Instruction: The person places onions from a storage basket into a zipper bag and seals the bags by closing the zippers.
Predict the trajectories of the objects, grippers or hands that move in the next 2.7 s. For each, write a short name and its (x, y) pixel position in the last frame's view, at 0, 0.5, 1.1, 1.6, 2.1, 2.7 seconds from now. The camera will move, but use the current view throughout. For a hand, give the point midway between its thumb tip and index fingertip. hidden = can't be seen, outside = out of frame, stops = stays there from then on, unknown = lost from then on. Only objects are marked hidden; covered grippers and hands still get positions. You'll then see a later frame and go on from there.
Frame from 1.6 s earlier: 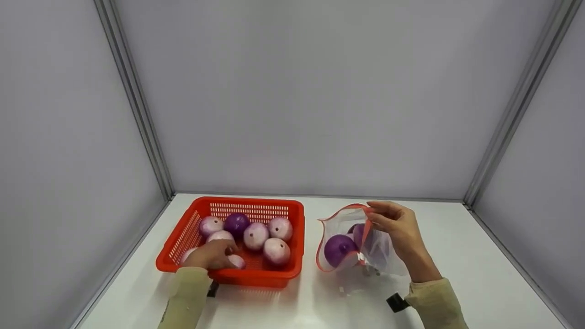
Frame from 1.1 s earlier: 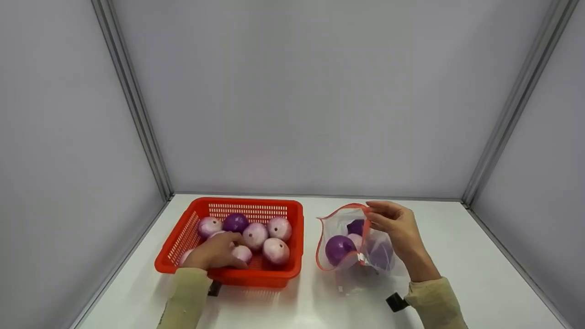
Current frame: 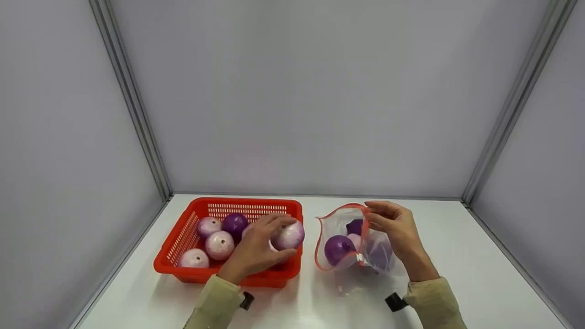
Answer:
pale purple onion: (288, 235) (308, 237) (334, 236) (349, 232) (376, 247) (376, 247)
left hand: (297, 235) (316, 238) (340, 236) (344, 230) (334, 233) (290, 227)

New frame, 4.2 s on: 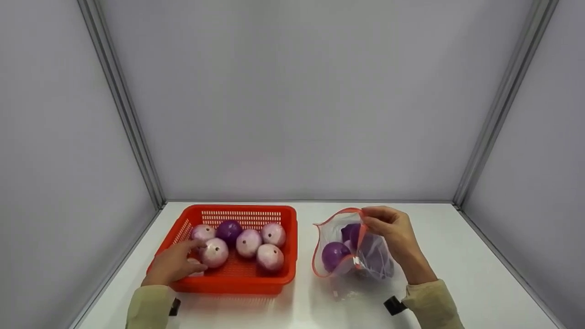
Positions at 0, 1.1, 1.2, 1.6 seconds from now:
pale purple onion: (192, 269) (202, 264) (206, 263) hidden
left hand: (210, 254) (217, 260) (221, 258) unknown

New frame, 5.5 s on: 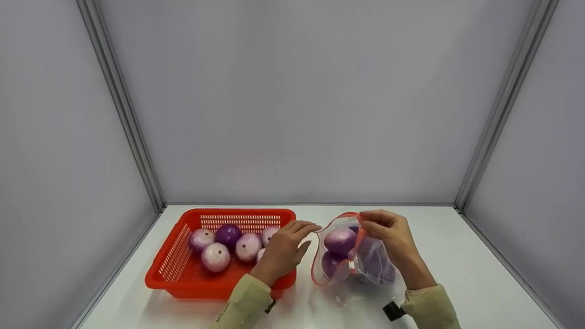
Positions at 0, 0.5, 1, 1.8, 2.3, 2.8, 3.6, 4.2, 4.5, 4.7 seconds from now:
left hand: (317, 233) (320, 236) (317, 227) (315, 227) (317, 223) (321, 209) (311, 206) (303, 212) stops
right hand: (361, 217) (360, 219) (365, 221) (365, 278) (370, 252) (394, 224) (422, 215) (418, 223) stops

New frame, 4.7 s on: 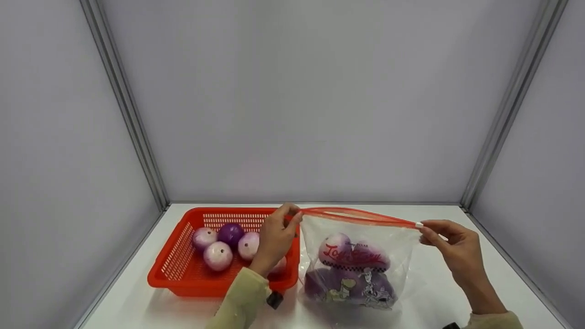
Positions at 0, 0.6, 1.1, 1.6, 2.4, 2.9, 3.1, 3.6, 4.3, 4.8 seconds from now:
left hand: (304, 212) (358, 215) (411, 221) (408, 223) (415, 228) (404, 224) (399, 225) (388, 223) (371, 218) (360, 216)
right hand: (420, 225) (420, 225) (420, 226) (419, 227) (419, 232) (424, 232) (423, 232) (424, 232) (429, 229) (432, 229)

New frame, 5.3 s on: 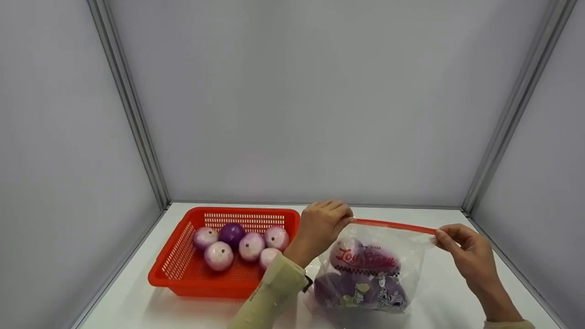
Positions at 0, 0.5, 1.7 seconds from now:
left hand: (353, 216) (345, 215) (327, 213)

